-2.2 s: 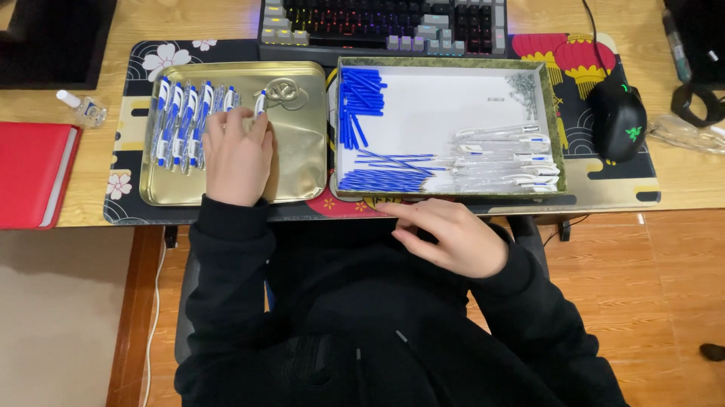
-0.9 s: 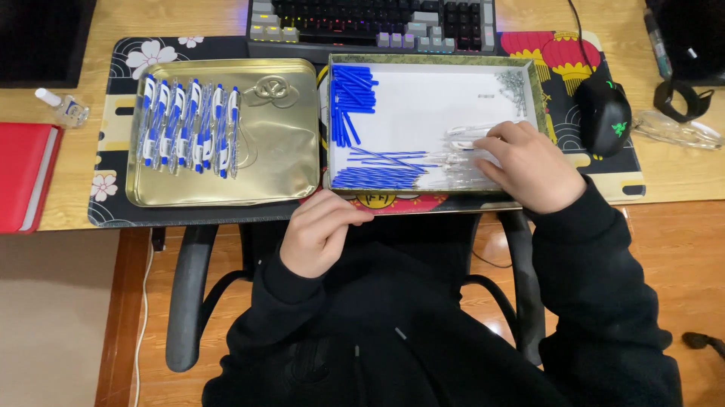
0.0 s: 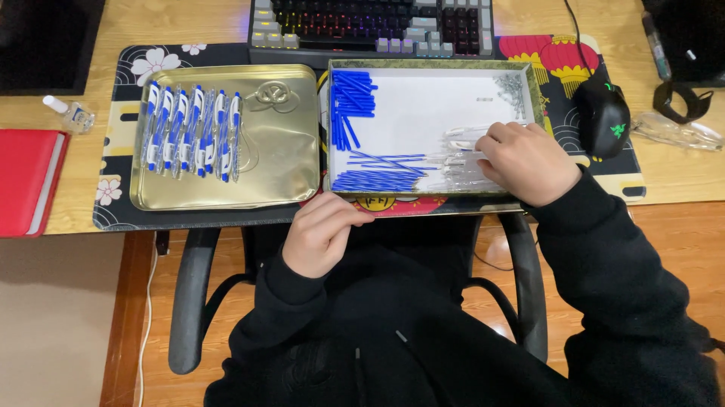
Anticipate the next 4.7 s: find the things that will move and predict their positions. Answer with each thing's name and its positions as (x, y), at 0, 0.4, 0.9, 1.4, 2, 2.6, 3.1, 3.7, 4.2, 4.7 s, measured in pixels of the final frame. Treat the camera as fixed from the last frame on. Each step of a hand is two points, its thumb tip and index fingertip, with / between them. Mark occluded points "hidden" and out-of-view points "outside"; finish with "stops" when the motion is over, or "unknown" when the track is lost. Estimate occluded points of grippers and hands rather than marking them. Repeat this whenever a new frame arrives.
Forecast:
clear pen barrel with white clip: (489, 138) (487, 141) (484, 139) (394, 209) (364, 214) hidden hidden (382, 223) (369, 225) (367, 214)
small metal spring: hidden hidden hidden hidden hidden hidden (486, 104) (404, 211) (389, 214) hidden
left hand: (347, 211)/(371, 221) (349, 210)/(372, 223) (348, 211)/(374, 222) (377, 225)/(386, 201) (364, 222)/(356, 207) (396, 283)/(411, 265) (383, 230)/(386, 220) (385, 229)/(398, 213) (386, 224)/(390, 207) (380, 214)/(383, 203)
right hand: (482, 162)/(485, 151) (483, 162)/(485, 151) (474, 155)/(477, 147) (402, 212)/(395, 199) (490, 93)/(498, 99) (483, 108)/(489, 113) (482, 100)/(488, 102) (415, 207)/(404, 208) (398, 214)/(393, 212) (380, 162)/(379, 152)

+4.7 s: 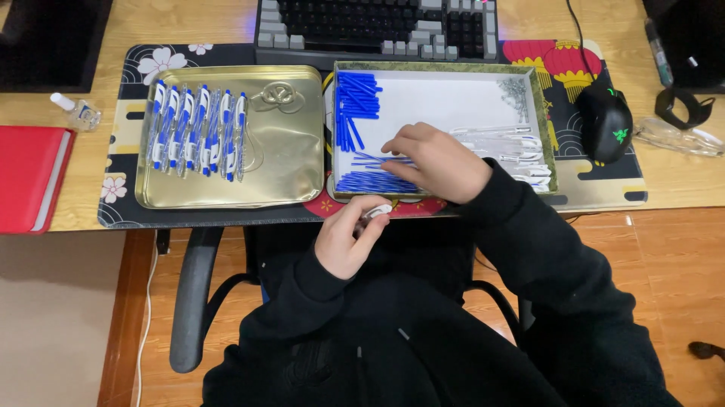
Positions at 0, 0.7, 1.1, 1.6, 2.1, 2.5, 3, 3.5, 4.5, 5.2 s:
clear pen barrel with white clip: (373, 215) (377, 219) (376, 220) (350, 212) (343, 209) (343, 209) (345, 209) (348, 211) (350, 214) (359, 219)
thin blue ink refill: (391, 157) (392, 167) (402, 135) (396, 164) (383, 179) (388, 170) (346, 208) hidden hidden hidden
blue plastic plunger tube: (356, 135) (356, 135) (356, 135) (356, 135) (356, 135) (356, 135) (356, 135) (355, 134) hidden (420, 205)
left hand: (385, 215)/(388, 204) (391, 222)/(393, 208) (390, 223)/(396, 207) (368, 204)/(374, 196) (362, 199)/(368, 195) (362, 198)/(366, 194) (363, 198)/(363, 190) (368, 205)/(369, 197) (371, 208)/(373, 200) (379, 213)/(378, 201)
right hand: (385, 163)/(385, 153) (385, 169)/(388, 168) (405, 135)/(396, 101) (403, 159)/(418, 120) (396, 156)/(405, 143) (410, 142)/(422, 130) (376, 158)/(369, 144) (361, 146)/(359, 135) (382, 137)/(375, 132) (402, 203)/(394, 197)

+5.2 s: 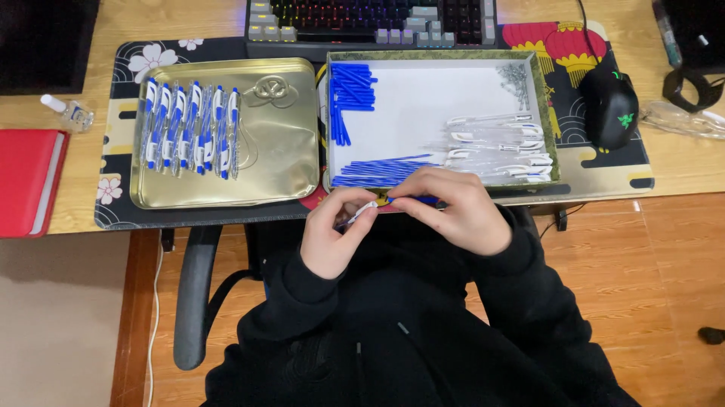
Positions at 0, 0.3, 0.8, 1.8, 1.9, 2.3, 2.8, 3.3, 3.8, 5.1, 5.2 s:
clear pen barrel with white clip: (355, 216) (365, 218) (362, 229) (365, 225) (364, 224) (366, 222) (371, 223) (377, 222) (350, 214) (245, 116) (219, 102)
blue plastic plunger tube: (415, 200) (411, 205) (405, 215) (392, 210) (394, 208) (381, 213) (384, 218) (384, 213) hidden (257, 89) (212, 77)
left hand: (374, 209)/(373, 197) (380, 216)/(380, 205) (388, 226)/(388, 215) (385, 221)/(386, 209) (385, 219)/(388, 208) (384, 218)/(384, 208) (389, 223)/(390, 211) (385, 224)/(398, 210) (355, 211)/(368, 195) (249, 115)/(239, 92) (234, 109)/(196, 75)
right hand: (396, 199)/(388, 193) (394, 214)/(391, 209) (392, 226)/(385, 220) (405, 206)/(398, 200) (405, 207)/(399, 188) (387, 218)/(387, 213) (395, 214)/(390, 219) (412, 193)/(397, 188) (407, 194)/(392, 192) (404, 198)/(389, 196) (405, 197)/(392, 198)

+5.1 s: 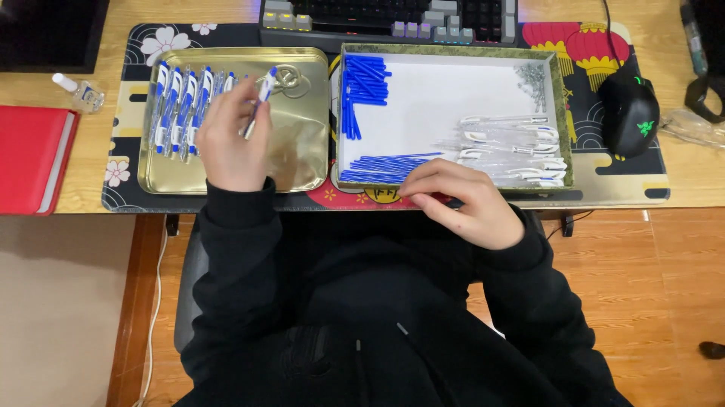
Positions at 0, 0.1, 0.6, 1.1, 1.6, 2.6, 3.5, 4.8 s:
clear pen barrel with white clip: (257, 104) (232, 88) (257, 117) (259, 118) (251, 124) stops
clear pen barrel with white clip: hidden hidden hidden hidden (504, 121) (495, 122) (383, 190) (345, 195)
blue plastic plunger tube: (271, 77) (226, 62) hidden hidden hidden hidden hidden hidden
left hand: (261, 103)/(253, 79) (246, 96)/(209, 60) (257, 125)/(256, 114) (268, 154)/(261, 143) (271, 145)/(254, 140) (315, 168)/(320, 162) (367, 204)/(369, 187) (355, 198)/(369, 185)
right hand: (415, 196)/(400, 194) (416, 196)/(402, 196) (415, 195)/(400, 193) (418, 195)/(402, 194) (465, 159)/(451, 154) (450, 149)/(452, 140) (493, 106)/(495, 100) (520, 91)/(514, 96)

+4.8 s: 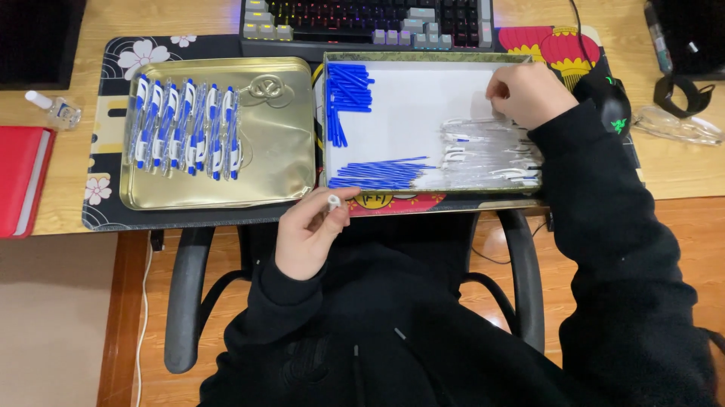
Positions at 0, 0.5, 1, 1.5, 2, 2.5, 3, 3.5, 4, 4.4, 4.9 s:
clear pen barrel with white clip: (333, 205) (363, 220) (359, 228) (350, 221) (341, 211) (341, 211) (336, 210) (324, 209) (313, 203) stops
small metal spring: (494, 102) (417, 177) (383, 222) hidden hidden hidden hidden hidden hidden hidden hidden
left hand: (344, 206)/(357, 193) (379, 224)/(383, 207) (377, 228)/(383, 215) (369, 221)/(367, 204) (352, 208)/(357, 196) (356, 210)/(357, 197) (356, 205)/(357, 193) (350, 199)/(351, 191) (335, 194)/(334, 185) stops
right hand: (499, 95)/(494, 99) (430, 175)/(415, 170) (389, 221)/(380, 221) (374, 221)/(372, 207) (368, 177)/(369, 175) (370, 167)/(371, 165) (389, 156)/(377, 133) (398, 160)/(393, 157) (396, 154)/(395, 156) (404, 153)/(402, 156) (407, 146)/(405, 150)

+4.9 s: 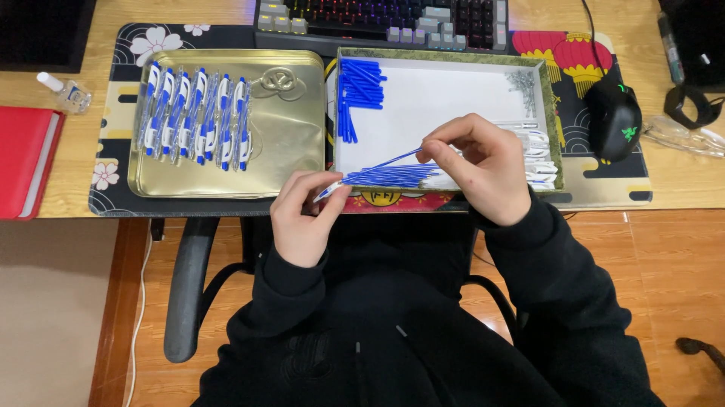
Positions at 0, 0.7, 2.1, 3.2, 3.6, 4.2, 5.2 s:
clear pen barrel with white clip: (326, 192) (323, 191) (346, 202) (348, 205) (347, 207) (355, 204) (286, 130)
blue plastic plunger tube: (350, 127) (350, 127) (372, 177) (367, 189) (361, 194) hidden (305, 106)
left hand: (349, 185)/(342, 176) (343, 183)/(326, 160) (360, 194)/(362, 180) (363, 199)/(362, 188) (362, 198)/(363, 188) (367, 204)/(367, 182) (286, 136)/(291, 124)
right hand: (422, 140)/(420, 144) (375, 118)/(362, 107) (373, 174)/(366, 153) (370, 189)/(374, 176) (366, 194)/(366, 189) (380, 204)/(362, 184) (422, 198)/(406, 180)

